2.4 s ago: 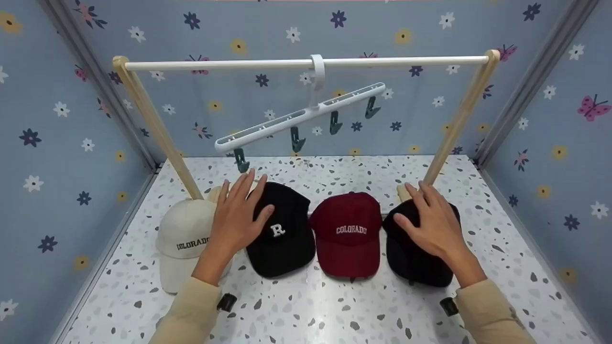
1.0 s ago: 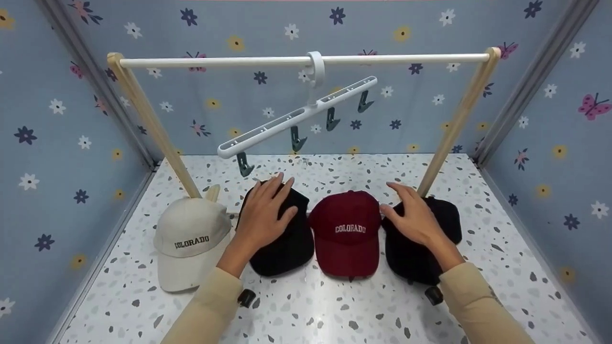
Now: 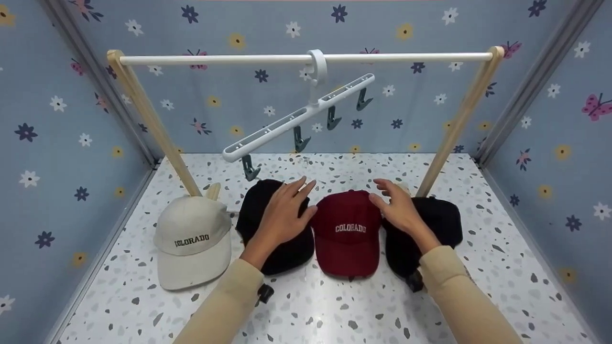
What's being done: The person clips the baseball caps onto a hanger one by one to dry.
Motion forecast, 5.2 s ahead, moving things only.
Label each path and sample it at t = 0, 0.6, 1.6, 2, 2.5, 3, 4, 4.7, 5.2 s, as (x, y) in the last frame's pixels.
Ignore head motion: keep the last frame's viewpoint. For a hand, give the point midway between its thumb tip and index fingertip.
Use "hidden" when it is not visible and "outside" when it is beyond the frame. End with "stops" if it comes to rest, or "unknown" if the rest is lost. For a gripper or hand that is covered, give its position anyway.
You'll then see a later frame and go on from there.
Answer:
left hand: (308, 190) (312, 192) (314, 194) (313, 194) (316, 195) (318, 193) (319, 189) stops
right hand: (366, 182) (360, 185) (356, 188) stops

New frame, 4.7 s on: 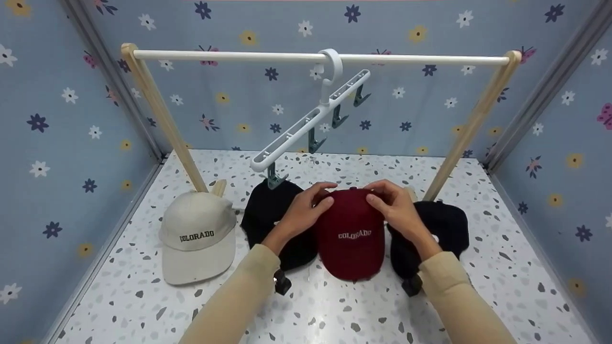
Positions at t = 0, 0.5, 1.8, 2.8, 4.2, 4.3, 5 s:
maroon Colorado baseball cap: (351, 232) (351, 232) (348, 229) (342, 230) (346, 220) (345, 220) (337, 222)
left hand: (328, 187) (330, 188) (331, 191) (324, 189) (325, 178) (324, 178) (315, 177)

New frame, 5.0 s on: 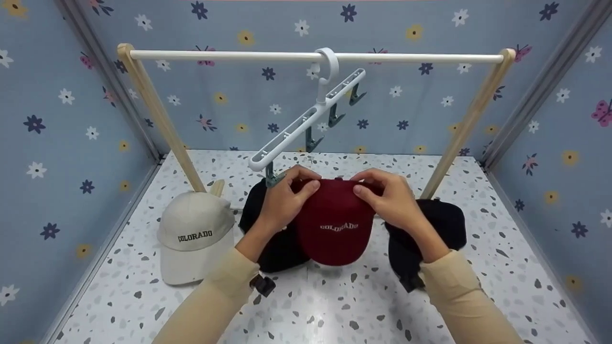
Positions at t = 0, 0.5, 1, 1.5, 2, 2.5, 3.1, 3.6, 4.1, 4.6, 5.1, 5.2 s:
maroon Colorado baseball cap: (335, 221) (327, 224) (316, 227) (308, 230) (300, 232) (292, 232) (283, 230) (283, 229) (285, 228) (293, 228) (300, 228) (301, 228)
left hand: (312, 176) (304, 179) (290, 182) (282, 184) (272, 187) (265, 187) (260, 187) (259, 186) (257, 184) (258, 181) (271, 177) (273, 175)
right hand: (345, 181) (336, 183) (323, 187) (316, 189) (308, 191) (302, 192) (296, 192) stops

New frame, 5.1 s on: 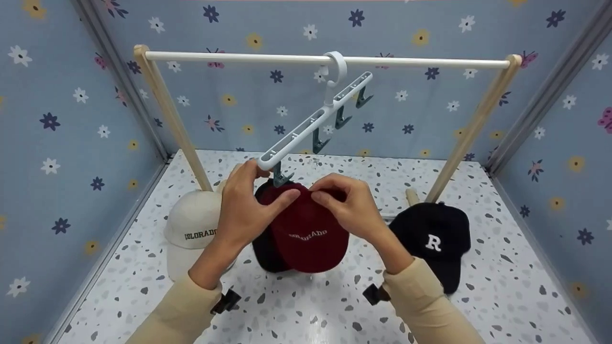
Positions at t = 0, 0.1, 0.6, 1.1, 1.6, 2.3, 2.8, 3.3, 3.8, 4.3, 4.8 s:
maroon Colorado baseball cap: (306, 227) (307, 227) (307, 228) (304, 229) (299, 228) (297, 226) (293, 223) (289, 222) (286, 220) (285, 222) (281, 224)
white hanger with green clips: (327, 111) (327, 111) (326, 111) (327, 111) (334, 112) (338, 114) stops
left hand: (278, 176) (280, 175) (278, 166) (272, 164) (265, 159) (261, 153) (260, 153) (260, 156) stops
right hand: (304, 189) (304, 189) (305, 190) (302, 192) (299, 192) (296, 189) (294, 187) (290, 182) (288, 175) (288, 176) (283, 178)

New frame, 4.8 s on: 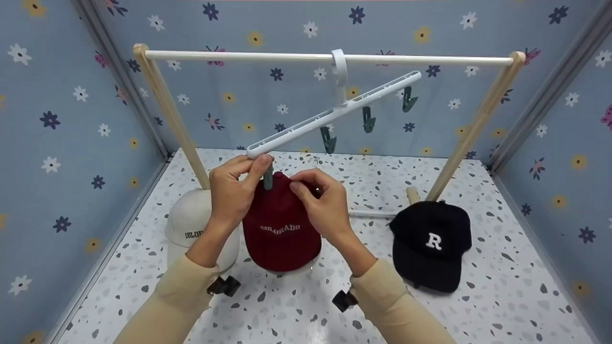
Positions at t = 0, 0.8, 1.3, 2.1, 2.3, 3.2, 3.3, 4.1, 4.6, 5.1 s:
maroon Colorado baseball cap: (281, 223) (269, 219) (264, 216) (259, 212) (258, 210) (261, 205) stops
white hanger with green clips: (340, 110) (330, 105) (323, 103) (314, 100) (310, 99) stops
left hand: (263, 157) (259, 164) (252, 164) (239, 161) (236, 160) (228, 159) (226, 159) (227, 182) (246, 201) (258, 210)
right hand: (283, 177) (275, 183) (270, 185) (263, 190) (265, 191) (283, 197) (286, 197) (306, 197) (318, 198) (320, 201)

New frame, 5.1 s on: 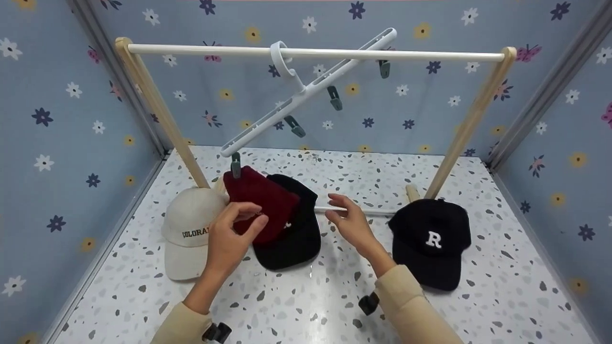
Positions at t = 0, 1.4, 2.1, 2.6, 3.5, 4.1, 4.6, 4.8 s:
black baseball cap with white R: (287, 225) (287, 225) (293, 215) (304, 216) (317, 218) (330, 220) (342, 218) (345, 219)
left hand: (257, 209) (279, 231) (282, 233) (286, 233) (284, 230) (293, 225) (302, 196) (303, 191)
right hand: (320, 199) (310, 214) (309, 222) (318, 221) (339, 220) (353, 223) stops

